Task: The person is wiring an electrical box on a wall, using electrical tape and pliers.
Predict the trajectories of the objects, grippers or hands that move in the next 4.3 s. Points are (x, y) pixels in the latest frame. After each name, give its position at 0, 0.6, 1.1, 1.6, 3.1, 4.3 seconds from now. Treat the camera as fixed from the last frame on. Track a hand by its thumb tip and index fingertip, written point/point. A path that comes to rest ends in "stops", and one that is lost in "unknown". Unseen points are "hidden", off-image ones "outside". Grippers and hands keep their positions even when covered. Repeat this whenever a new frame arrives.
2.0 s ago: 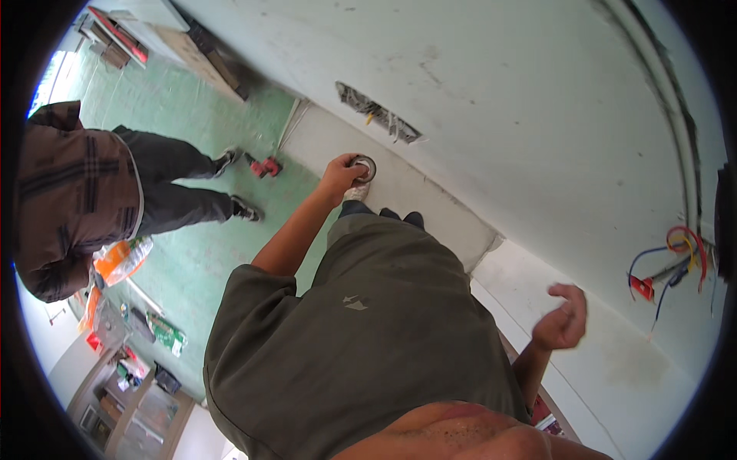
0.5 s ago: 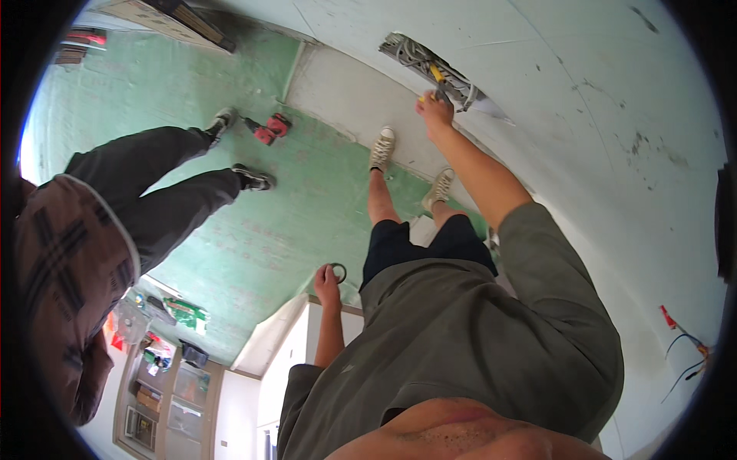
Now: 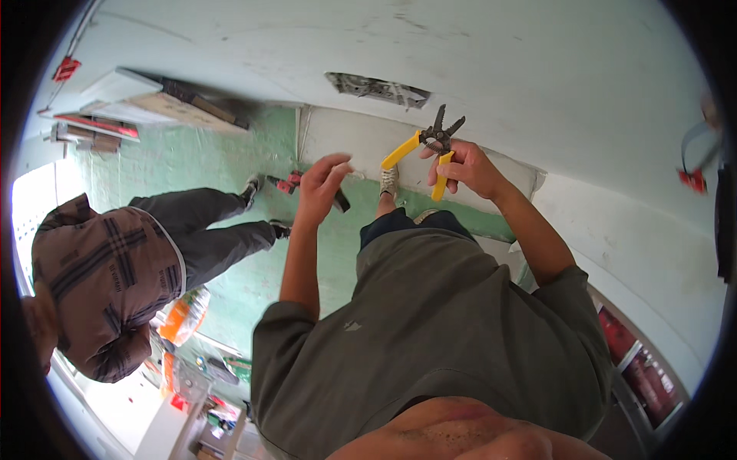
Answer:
black electrical tape roll: (341, 200) (517, 266) (521, 134) hidden hidden hidden
yellow-handled wire stripper: (434, 140) (601, 295) (667, 276) hidden hidden hidden
left hand: (343, 165)/(347, 162) (552, 252)/(549, 254) (588, 70)/(577, 79) unknown
right hand: (441, 165)/(423, 154) (557, 282)/(578, 243) (650, 242)/(657, 234) unknown

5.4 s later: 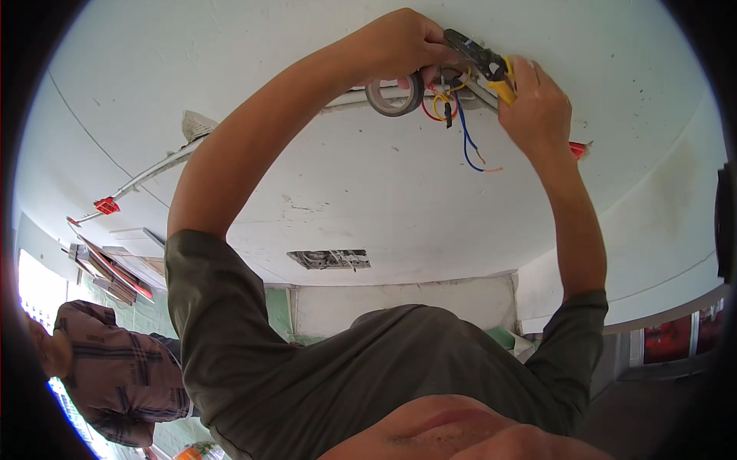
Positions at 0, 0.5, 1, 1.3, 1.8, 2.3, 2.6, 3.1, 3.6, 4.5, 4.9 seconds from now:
black electrical tape roll: (394, 92) (405, 94) (364, 86) (316, 162) (387, 311) (332, 354) (314, 369) (326, 420) (337, 431) (334, 321) (418, 266)
yellow-handled wire stripper: (491, 66) (485, 77) (627, 103) (535, 266) (484, 301) (407, 299) (357, 301) (319, 258) (337, 262) stops
left hand: (456, 59)/(441, 71) (484, 52)/(448, 71) (449, 55)/(432, 59) (359, 97)/(362, 110) (382, 284)/(386, 289) (317, 337)/(324, 338) (300, 354)/(305, 354) (316, 406)/(321, 407) (328, 417)/(333, 418) (326, 288)/(332, 298) (423, 213)/(432, 211)
right hand: (509, 78)/(512, 63) (483, 101)/(481, 97) (605, 107)/(611, 73) (524, 273)/(527, 250) (484, 304)/(482, 308) (426, 301)/(429, 301) (390, 307)/(396, 309) (346, 264)/(349, 265) (357, 265)/(366, 265) (457, 313)/(456, 310) (528, 253)/(522, 249)

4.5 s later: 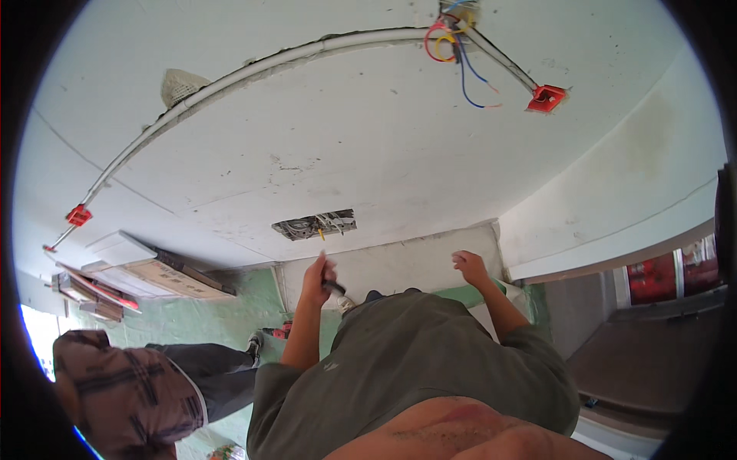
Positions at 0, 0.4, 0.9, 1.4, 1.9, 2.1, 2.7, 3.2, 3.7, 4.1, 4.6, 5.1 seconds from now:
black electrical tape roll: (334, 286) (425, 206) (473, 121) (467, 130) (472, 127) (482, 117) (490, 105) (491, 102) (490, 100) (490, 96) (486, 102) (482, 101)
dark blue wires: (468, 71) (468, 71) (474, 70) (472, 68) (475, 62) (477, 58) (471, 46) (472, 44) (473, 47) (468, 44) stops
light blue wire: (453, 7) (453, 7) (453, 7) (458, 11) (469, 31) (470, 31) (467, 29) stops
left hand: (321, 254)/(329, 263) (426, 151)/(432, 151) (477, 71)/(474, 64) (474, 77)/(480, 70) (476, 72)/(482, 71) (479, 65)/(484, 68) (458, 46)/(463, 52) (464, 47)/(462, 48) (468, 39)/(470, 47) (472, 39)/(475, 45) (474, 45)/(480, 53) (469, 40)/(472, 49)
right hand: (453, 261)/(451, 259) (518, 192)/(511, 189) (560, 93)/(547, 87) (495, 22)/(481, 6) (491, 48)/(494, 45) (493, 44)/(493, 39) (497, 46)/(492, 43) (496, 49)/(488, 45) (490, 47)/(487, 49) (488, 40)/(486, 44) (489, 37)/(484, 50) (484, 121)/(479, 102)

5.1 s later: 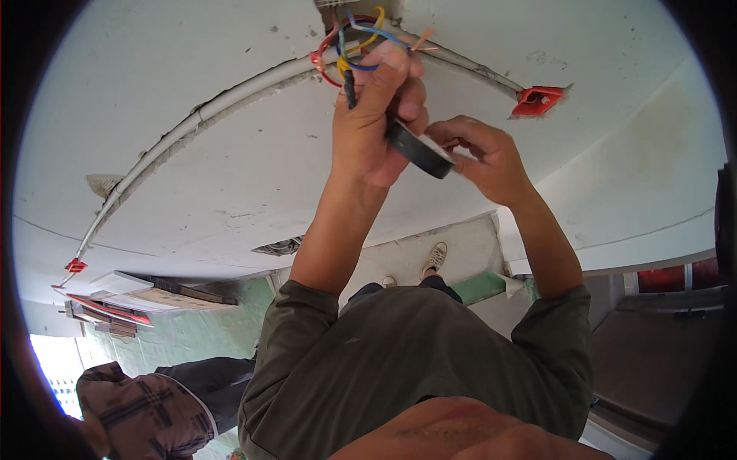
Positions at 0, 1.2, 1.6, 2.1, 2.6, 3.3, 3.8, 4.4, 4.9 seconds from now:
black electrical tape roll: (420, 151) (433, 141) (430, 144) (431, 143) (434, 165) (416, 156) (453, 175) (445, 145) (442, 144)
dark blue wires: (374, 66) (415, 77) (413, 71) (415, 70) (413, 64) (405, 59) (402, 62) (394, 60) (391, 60)
light blue wire: (381, 33) (395, 33) (393, 32) (397, 31) (398, 33) (399, 32) (401, 35) (393, 35) (390, 34)
left hand: (392, 52)/(402, 63) (411, 51)/(410, 54) (411, 54)/(409, 58) (409, 53)/(411, 56) (440, 88)/(416, 63) (403, 74)/(409, 66) (405, 77)/(428, 81) (392, 48)/(413, 59) (395, 50)/(416, 51)
right hand: (443, 156)/(433, 130) (457, 61)/(452, 55) (442, 40)/(427, 29) (434, 38)/(425, 31) (432, 35)/(423, 27) (432, 41)/(423, 31) (432, 41)/(427, 29) (436, 41)/(423, 30) (437, 40)/(433, 50)

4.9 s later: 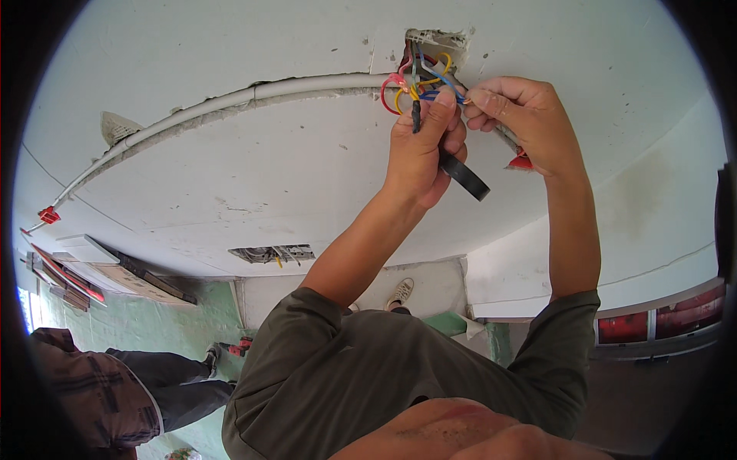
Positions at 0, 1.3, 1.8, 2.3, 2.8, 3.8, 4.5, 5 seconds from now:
black electrical tape roll: (464, 176) (441, 180) (443, 176) (440, 178) (437, 181) (439, 180) (433, 180) (432, 181)
dark blue wires: (438, 98) (424, 100) (431, 99) (431, 98) (431, 98) (427, 98) stops
right hand: (480, 92)/(471, 99) (464, 116)/(470, 96) (470, 107)/(463, 121) (470, 114)/(476, 98) (468, 110)/(474, 100) (474, 106)/(483, 84) (470, 114)/(458, 116) (470, 113)/(480, 106)

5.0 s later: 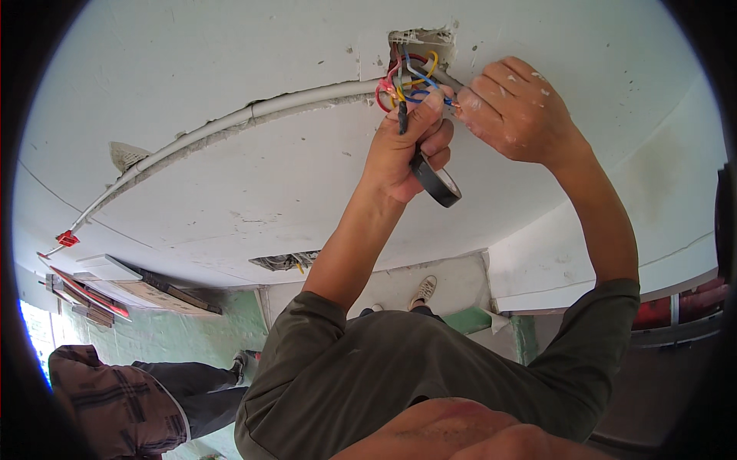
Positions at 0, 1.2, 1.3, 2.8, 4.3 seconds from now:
black electrical tape roll: (435, 181) (431, 182) (432, 182) (404, 299) (300, 412)
needle-nose pliers: hidden hidden hidden (314, 274) (296, 264)
dark blue wires: (426, 97) (426, 97) (428, 97) (415, 107) (415, 107)
left hand: (433, 93)/(446, 95) (434, 94)/(445, 94) (435, 94)/(445, 94) (404, 307)/(396, 287) (291, 400)/(299, 404)
right hand: (468, 108)/(477, 100) (465, 102)/(471, 109) (467, 104)/(475, 102) (411, 292)/(405, 280) (308, 265)/(306, 269)

